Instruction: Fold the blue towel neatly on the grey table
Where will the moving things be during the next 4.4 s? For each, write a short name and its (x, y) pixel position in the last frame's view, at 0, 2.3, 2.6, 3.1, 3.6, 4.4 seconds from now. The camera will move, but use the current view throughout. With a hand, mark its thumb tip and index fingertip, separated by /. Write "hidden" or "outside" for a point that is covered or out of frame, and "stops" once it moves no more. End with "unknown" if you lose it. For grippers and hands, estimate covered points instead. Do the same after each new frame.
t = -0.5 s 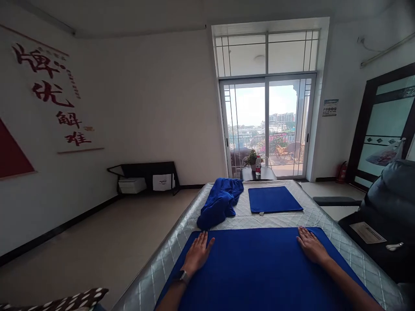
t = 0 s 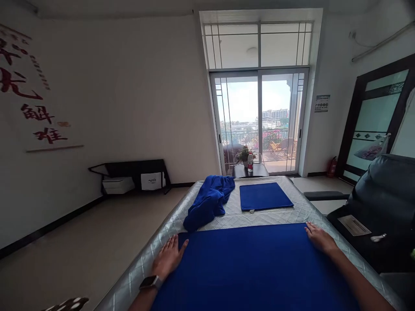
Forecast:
blue towel: (252, 268) (203, 270) (203, 268) (203, 268) (195, 266) (270, 246)
right hand: (307, 230)/(305, 224) (184, 220)/(182, 218) (173, 233)/(171, 234) (172, 229)/(169, 230) (205, 204)/(205, 202) (305, 170)/(306, 168)

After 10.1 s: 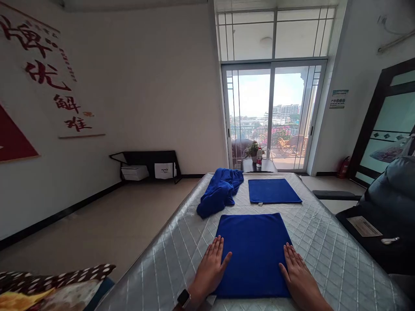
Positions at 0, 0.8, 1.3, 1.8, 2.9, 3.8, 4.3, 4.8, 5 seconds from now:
left hand: (231, 255)/(225, 238) (225, 251)/(217, 238) (278, 249)/(273, 232) (251, 232)/(244, 222) (241, 230)/(236, 220) (237, 221)/(229, 214) (233, 222)/(226, 214) stops
right hand: (279, 264)/(283, 247) (274, 233)/(277, 223) (277, 237)/(276, 224) (274, 233)/(277, 223) (272, 225)/(275, 215) stops

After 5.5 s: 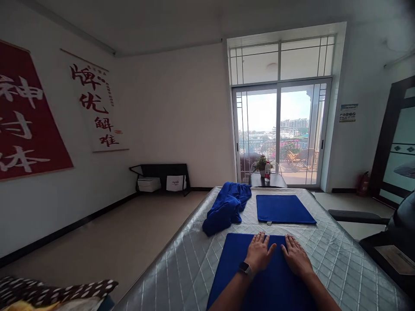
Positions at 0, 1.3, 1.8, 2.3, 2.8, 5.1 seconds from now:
blue towel: (261, 271) (261, 271) (261, 271) (261, 271) (261, 271) (260, 261)
left hand: (273, 245)/(268, 236) (242, 241)/(235, 233) (238, 241)/(232, 233) (221, 237)/(224, 233) (226, 239)/(229, 233) (217, 223)/(218, 218)
right hand: (282, 248)/(286, 237) (284, 247)/(286, 236) (283, 250)/(286, 239) (285, 248)/(286, 239) (284, 248)/(288, 238) (317, 223)/(320, 218)

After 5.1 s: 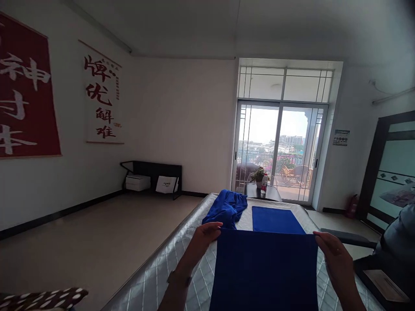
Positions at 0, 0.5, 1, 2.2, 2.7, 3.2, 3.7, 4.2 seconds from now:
blue towel: (266, 270) (277, 284) (270, 288) (258, 290) stops
left hand: (222, 230)/(222, 225) (198, 240)/(196, 234) (208, 247)/(207, 246) (226, 245)/(231, 242) (241, 261)/(235, 248) (242, 255)/(229, 245) (290, 270)/(283, 258) (237, 256)/(231, 245)

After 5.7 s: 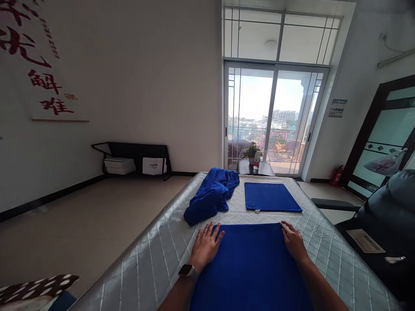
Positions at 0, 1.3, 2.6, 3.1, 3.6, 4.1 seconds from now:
left hand: (223, 235)/(219, 224) (273, 243)/(268, 231) (234, 233)/(227, 223) (234, 234)/(227, 223) (289, 242)/(283, 230) (252, 242)/(243, 229)
right hand: (284, 231)/(278, 223) (277, 240)/(278, 228) (273, 237)/(277, 227) (274, 238)/(277, 227) (277, 244)/(276, 229) (275, 238)/(278, 227)

